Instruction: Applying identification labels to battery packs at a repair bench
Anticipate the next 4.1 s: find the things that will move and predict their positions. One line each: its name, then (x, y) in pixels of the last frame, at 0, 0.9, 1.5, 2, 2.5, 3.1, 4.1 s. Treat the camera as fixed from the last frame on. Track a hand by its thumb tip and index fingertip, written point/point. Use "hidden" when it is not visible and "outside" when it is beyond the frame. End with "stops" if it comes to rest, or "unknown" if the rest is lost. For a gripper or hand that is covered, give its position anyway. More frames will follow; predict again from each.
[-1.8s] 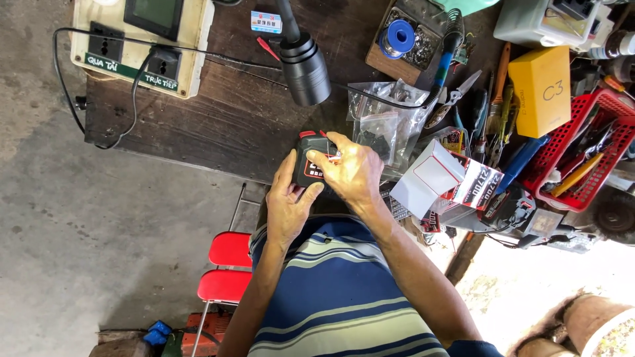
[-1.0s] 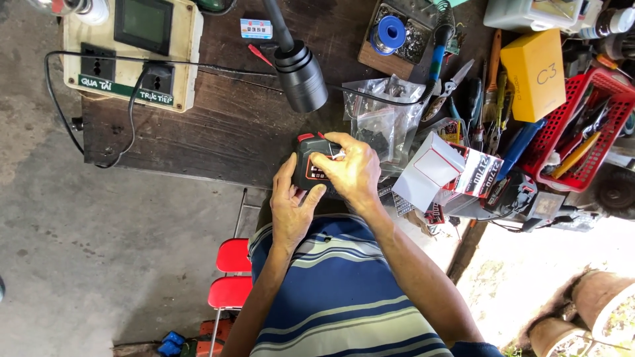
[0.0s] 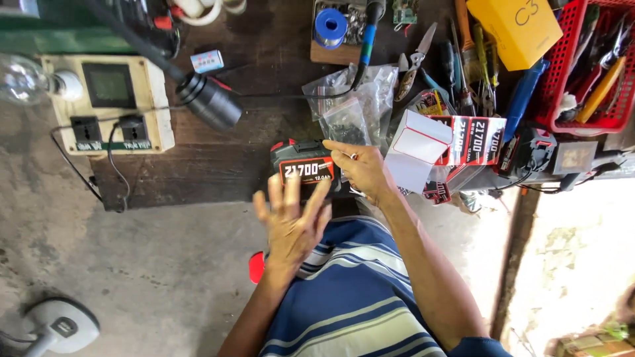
short white-backed sheet of 21700 labels: (417, 151) (417, 151) (417, 151) (422, 154) (460, 185) (458, 176) (484, 220)
long strip of red 21700 labels: (470, 141) (470, 141) (470, 141) (470, 141) (470, 141) (470, 141) (517, 114)
left hand: (325, 206)/(326, 183) (372, 245)/(378, 233) (404, 266)/(425, 256) (421, 137)/(405, 135) (458, 209)/(453, 208) (464, 195)/(475, 193) (494, 104)/(506, 101)
right hand: (333, 153)/(325, 141) (388, 211)/(356, 223) (428, 213)/(417, 212) (495, 199)/(483, 197) (475, 200)/(464, 209) (478, 211)/(483, 207) (499, 247)/(497, 247)

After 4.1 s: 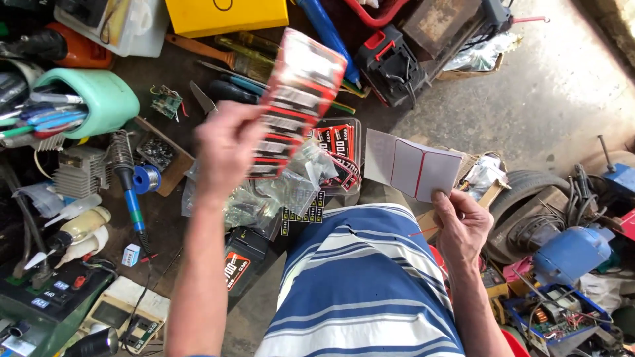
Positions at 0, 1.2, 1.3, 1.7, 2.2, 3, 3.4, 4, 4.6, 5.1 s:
short white-backed sheet of 21700 labels: (412, 167) (416, 153) (412, 147) (359, 132) (291, 142) hidden hidden hidden hidden hidden
long strip of red 21700 labels: (295, 103) (303, 182) (300, 184) (298, 199) (295, 204) (296, 186) (310, 188) (387, 143) (369, 86) (332, 87)
left hand: (264, 123)/(269, 111) (301, 168)/(313, 156) (299, 170)/(320, 144) (293, 183)/(305, 174) (295, 180)/(310, 176) (315, 181)/(331, 154) (303, 165)/(316, 151) (302, 153)/(311, 127) (302, 177)/(306, 150) (293, 176)/(303, 149)
right hand: (436, 191)/(437, 189) (427, 169)/(436, 162) (423, 160)/(432, 153) (380, 129)/(376, 119) (285, 141)/(287, 131) (381, 100)/(377, 88) (325, 203)/(323, 147) (412, 135)/(408, 133) (416, 121)/(399, 121) (382, 117)/(365, 118)

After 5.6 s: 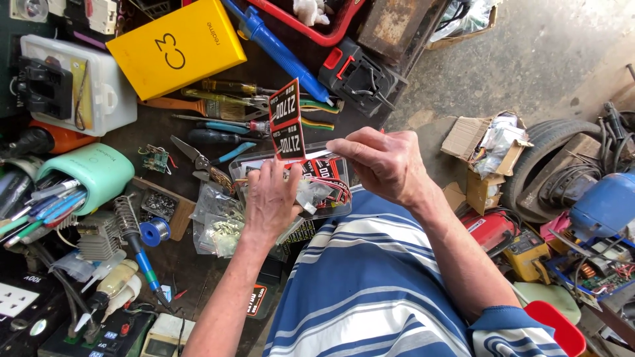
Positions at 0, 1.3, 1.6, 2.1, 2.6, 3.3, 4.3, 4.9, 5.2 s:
long strip of red 21700 labels: (291, 131) (279, 182) (272, 182) (283, 162) (293, 187) (272, 181) hidden hidden hidden
small clear plastic bag of labels: hidden hidden hidden hidden hidden hidden (282, 214) (290, 185) (287, 175)
left hand: (293, 206)/(295, 174) (292, 209)/(294, 199) (295, 209)/(295, 197) (311, 212)/(291, 204) (309, 213)/(297, 205) (299, 210)/(290, 194) (235, 191)/(225, 173) (284, 191)/(275, 161) (276, 175)/(255, 157)
right hand: (344, 150)/(331, 151) (312, 171)/(314, 170) (307, 172)/(308, 169) (314, 162)/(313, 164) (301, 182)/(309, 188) (280, 172)/(274, 163) (267, 171)/(262, 173) (343, 173)/(349, 177) (326, 175)/(332, 170)

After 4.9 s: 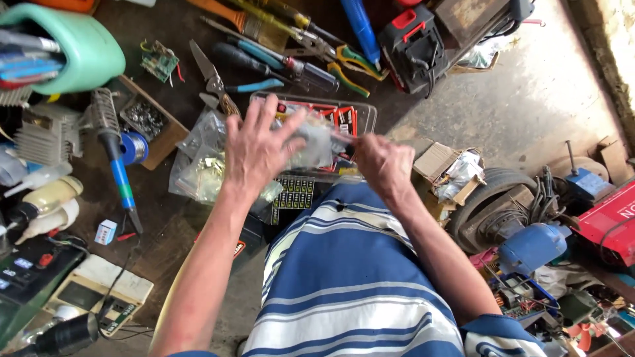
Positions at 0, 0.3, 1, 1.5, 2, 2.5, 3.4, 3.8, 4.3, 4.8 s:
black battery pack with red 21700 label: (243, 243) (243, 243) (243, 243) (243, 243) (243, 243) (243, 243) (218, 267) (225, 283) (229, 295) (221, 299)
small black and yellow sticker sheet: (292, 194) (292, 194) (302, 201) (308, 192) (362, 163) (334, 136) (315, 155) stops
small clear plastic bag of labels: (306, 142) (307, 131) (288, 146) (288, 146) (288, 146) (284, 146) (283, 159) stops
left hand: (306, 143)/(304, 109) (303, 124)/(284, 98) (294, 208)/(293, 200) (310, 207)/(288, 187) (327, 187)/(314, 174) (317, 162)/(313, 158) (241, 259)/(224, 243) (246, 280)/(241, 274) (230, 311)/(231, 282) (223, 312)/(221, 285)
right hand: (362, 146)/(366, 151) (349, 141)/(357, 137) (355, 176)/(358, 164) (323, 190)/(334, 196) (406, 170)/(401, 175) (364, 135)/(377, 139) (375, 146)/(377, 123) (351, 155)/(358, 150) (357, 160)/(365, 161) (360, 164)/(372, 141)

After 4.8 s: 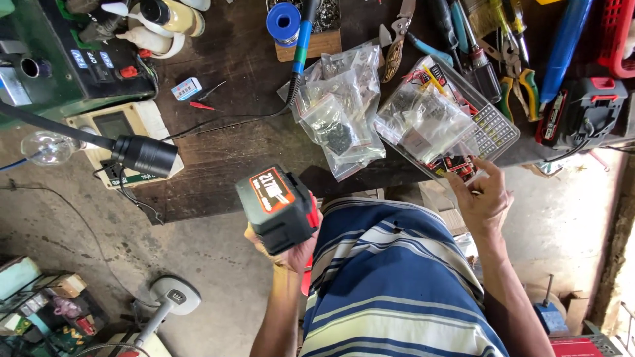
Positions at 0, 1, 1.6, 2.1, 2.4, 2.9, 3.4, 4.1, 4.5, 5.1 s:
black battery pack with red 21700 label: (277, 208) (264, 197) (255, 176) (253, 171) (253, 171) (253, 171) (253, 171) (253, 171) (253, 171) hidden
small black and yellow sticker sheet: (491, 130) (491, 130) (491, 130) (515, 121) (542, 115) (519, 131) (508, 125) (473, 133) (471, 127) (471, 127)
small clear plastic bag of labels: (425, 121) (425, 121) (425, 121) (425, 121) (425, 121) (442, 131) (435, 152) (441, 150) (453, 144) (453, 139)
left hand: (261, 223)/(274, 197) (234, 214)/(261, 181) (285, 191)/(230, 181) (350, 217)/(329, 203) (433, 143)/(473, 123) (413, 150)/(434, 130) (406, 145)/(431, 129) (413, 152)/(462, 125) (460, 149)/(460, 114) (452, 158)/(466, 113)
right hand: (451, 174)/(479, 161) (451, 186)/(458, 175) (423, 206)/(429, 205) (515, 143)/(539, 138) (533, 128)/(539, 128) (509, 142)/(509, 137) (501, 143)/(502, 149) (479, 144)/(502, 136) (444, 177)/(455, 170) (456, 156)/(470, 154)

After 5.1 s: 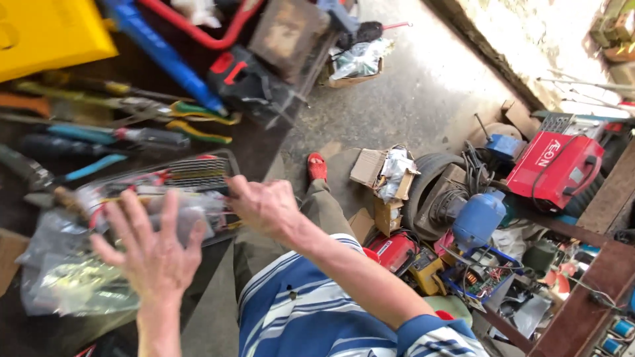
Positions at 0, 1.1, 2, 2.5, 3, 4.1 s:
turquoise cardboard box of chargers: hidden hidden (186, 262) (219, 270) (232, 259) (212, 292)
black power adapter with cord: hidden hidden hidden (222, 274) (227, 281) (239, 282)
left hand: (205, 219)/(167, 185) (287, 225)/(287, 211) (208, 267)/(203, 265) (260, 260)/(248, 260) (285, 260)/(280, 250) (278, 288)/(276, 288)
right hand: (227, 198)/(236, 183) (281, 217)/(277, 212) (271, 253)/(288, 255) (272, 259)/(272, 254) (242, 281)/(234, 267) (239, 278)/(250, 266)

